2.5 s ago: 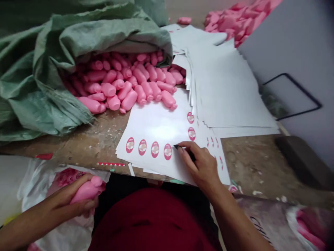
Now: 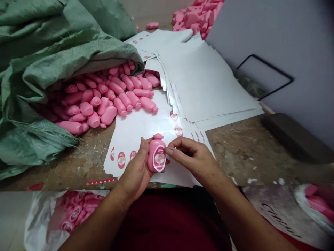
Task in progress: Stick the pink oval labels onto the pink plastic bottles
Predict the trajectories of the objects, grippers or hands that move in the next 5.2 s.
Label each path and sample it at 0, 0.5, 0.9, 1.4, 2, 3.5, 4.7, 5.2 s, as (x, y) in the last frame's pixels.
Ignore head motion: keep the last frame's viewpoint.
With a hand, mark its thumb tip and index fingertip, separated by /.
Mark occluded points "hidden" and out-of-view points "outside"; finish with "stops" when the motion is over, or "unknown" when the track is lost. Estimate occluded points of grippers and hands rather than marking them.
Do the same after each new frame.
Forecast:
pink plastic bottle: (109, 115) (109, 115) (109, 115) (109, 115) (99, 123) (133, 141) stops
small black tweezers: (182, 150) (180, 150) (185, 147) (179, 149) (164, 153) (158, 152) stops
left hand: (145, 134)/(162, 137) (145, 137)/(161, 138) (168, 156)/(163, 141) (74, 226)/(83, 200) (95, 123)/(103, 119) (140, 138)/(133, 133) stops
right hand: (165, 148)/(168, 154) (163, 148)/(166, 154) (169, 144)/(171, 148) (166, 148)/(168, 151) (157, 153)/(158, 155) (155, 150)/(156, 153) stops

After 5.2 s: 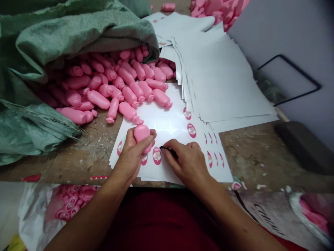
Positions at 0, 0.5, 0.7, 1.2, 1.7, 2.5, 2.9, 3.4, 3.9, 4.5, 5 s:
pink plastic bottle: (143, 137) (143, 137) (143, 138) (145, 140) (160, 155) (144, 163) hidden hidden hidden hidden hidden
pink plastic bottle: (113, 109) (113, 109) (113, 109) (113, 109) (113, 109) (113, 109) (113, 109) (125, 124) (139, 142) stops
small black tweezers: (169, 151) (170, 151) (171, 152) (189, 150) (187, 152) (185, 149) (173, 153) (172, 155) (164, 155) stops
pink oval label: (157, 155) (157, 155) (157, 155) (163, 156) (162, 159) (144, 166) hidden hidden hidden hidden hidden
left hand: (153, 134)/(143, 128) (150, 132)/(144, 128) (150, 133)/(144, 128) (156, 135)/(148, 130) (151, 132)/(165, 136) (152, 184)/(146, 151) (87, 150)/(93, 139) (118, 118)/(121, 115) (145, 141)/(135, 128) (140, 136)/(138, 132) (140, 136)/(138, 131)
right hand: (165, 148)/(165, 149) (165, 148)/(166, 151) (163, 148)/(165, 151) (170, 147)/(177, 154) (168, 150)/(171, 156) (170, 146)/(174, 150) (161, 153)/(162, 154) (165, 153)/(162, 153) (161, 152)/(160, 154) (158, 151)/(158, 154) (155, 153)/(160, 156)

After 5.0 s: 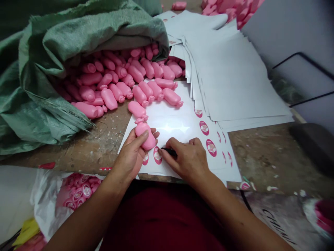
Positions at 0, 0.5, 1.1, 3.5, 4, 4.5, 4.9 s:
pink plastic bottle: (145, 135) (160, 150) (162, 154) hidden hidden hidden hidden
labeled pink plastic bottle: hidden hidden hidden hidden hidden (64, 246) outside
labeled pink plastic bottle: hidden hidden hidden hidden hidden (82, 208) (103, 219)
small black tweezers: (169, 151) (190, 150) (189, 152) hidden hidden (137, 198) (120, 216)
pink oval label: (158, 155) (165, 156) (165, 158) hidden hidden hidden hidden
left hand: (148, 131)/(147, 126) (153, 131)/(163, 133) (158, 134)/(168, 137) unknown
right hand: (162, 148)/(167, 152) (169, 148)/(172, 153) (169, 149)/(173, 155) unknown

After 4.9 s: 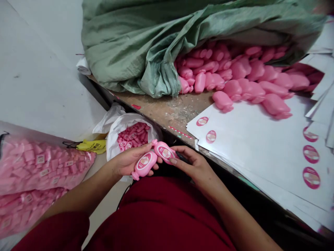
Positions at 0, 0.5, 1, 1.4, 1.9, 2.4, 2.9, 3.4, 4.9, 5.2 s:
pink plastic bottle: (223, 101) (223, 101) (223, 101) (223, 101) (223, 101) (231, 105) (221, 122) (223, 123) (233, 133) (231, 134)
labeled pink plastic bottle: (145, 164) (145, 169) (147, 161) (133, 155) hidden hidden hidden hidden hidden hidden
labeled pink plastic bottle: (165, 152) (166, 154) (170, 151) (158, 148) hidden hidden hidden hidden hidden hidden
small black tweezers: (183, 157) (183, 160) (186, 156) (176, 151) (231, 160) (273, 153) (245, 145) (245, 146) (293, 136) (286, 138)
pink oval label: (211, 137) (211, 137) (211, 137) (211, 137) (211, 137) (211, 137) (211, 137) (211, 137) (240, 135) (238, 136)
left hand: (153, 144)/(160, 153) (152, 147)/(161, 155) (152, 153)/(155, 146) (134, 155)/(135, 140) (214, 105)/(229, 103) (254, 105)/(257, 94) (243, 114)/(237, 110) (244, 114)/(238, 110) (257, 101)/(265, 117) (254, 109)/(261, 118)
right hand: (169, 158)/(168, 151) (169, 160)/(169, 156) (172, 157)/(173, 151) (163, 152)/(161, 149) (218, 159)/(205, 156) (268, 147)/(250, 142) (244, 140)/(238, 144) (238, 140)/(235, 142) (268, 124)/(258, 135) (263, 125)/(254, 137)

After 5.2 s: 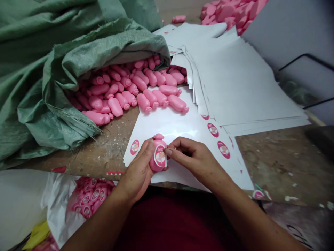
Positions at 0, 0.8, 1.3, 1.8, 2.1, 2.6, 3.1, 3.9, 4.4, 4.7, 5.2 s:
pink plastic bottle: (115, 107) (115, 107) (117, 101) (133, 128) (132, 135) (140, 137) (189, 142) (185, 141) (185, 142) (196, 151) (201, 161)
small black tweezers: (182, 151) (175, 164) (171, 160) (156, 158) (161, 162) (169, 171) (213, 165) (211, 166) (225, 167) (249, 163) (241, 165)
pink oval label: (223, 149) (223, 149) (223, 149) (223, 149) (231, 150) (213, 159) (191, 167) (191, 167) (196, 166) (211, 166) (205, 166)
white label backing sheet: (181, 132) (181, 132) (181, 132) (180, 137) (181, 136) (167, 139) (163, 136) stops
left hand: (152, 138)/(163, 137) (89, 178)/(96, 163) (121, 110)/(124, 101) (140, 128)/(135, 122) (136, 137)/(129, 129) (150, 138)/(140, 130) (199, 141)/(192, 135) (192, 139)/(191, 134) (195, 139)/(190, 134) (204, 141)/(201, 137) (198, 137)/(211, 145)
right hand: (165, 148)/(168, 155) (166, 164)/(163, 164) (164, 158)/(162, 161) (151, 156)/(146, 153) (153, 164)/(145, 157) (161, 170)/(156, 167) (209, 163)/(205, 162) (206, 162)/(201, 163) (205, 160)/(215, 169) (222, 157)/(225, 164) (214, 157)/(217, 165)

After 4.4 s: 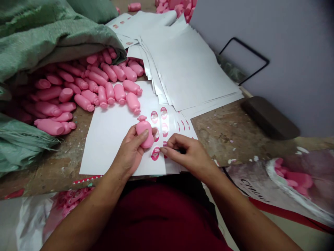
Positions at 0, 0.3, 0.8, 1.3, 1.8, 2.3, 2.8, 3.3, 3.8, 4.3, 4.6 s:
pink plastic bottle: (145, 133) (151, 141) (153, 149) (154, 147) (147, 156) (81, 186) hidden hidden hidden hidden hidden
pink plastic bottle: (50, 126) (50, 126) (50, 126) (50, 126) (50, 126) (50, 126) (54, 130) (116, 127) (141, 120) stops
small black tweezers: (176, 149) (185, 142) (181, 144) (178, 143) (183, 140) (182, 140) (181, 139) (180, 139) (169, 130) stops
pink oval label: (156, 153) (160, 151) (156, 153) (156, 154) (148, 155) (90, 183) hidden hidden hidden hidden hidden
left hand: (149, 129)/(148, 125) (152, 130)/(154, 126) (142, 128)/(161, 132) (159, 141)/(159, 133) (157, 173)/(153, 138) (83, 197)/(92, 165) (50, 137)/(61, 124) (116, 125)/(113, 118) (151, 118)/(144, 115) stops
right hand: (161, 147)/(170, 152) (165, 141)/(170, 147) (160, 143)/(166, 149) (161, 142)/(166, 150) (165, 137)/(170, 141) (155, 142)/(160, 143) (164, 137)/(164, 140) (173, 137)/(171, 139) (164, 128)/(164, 130) stops

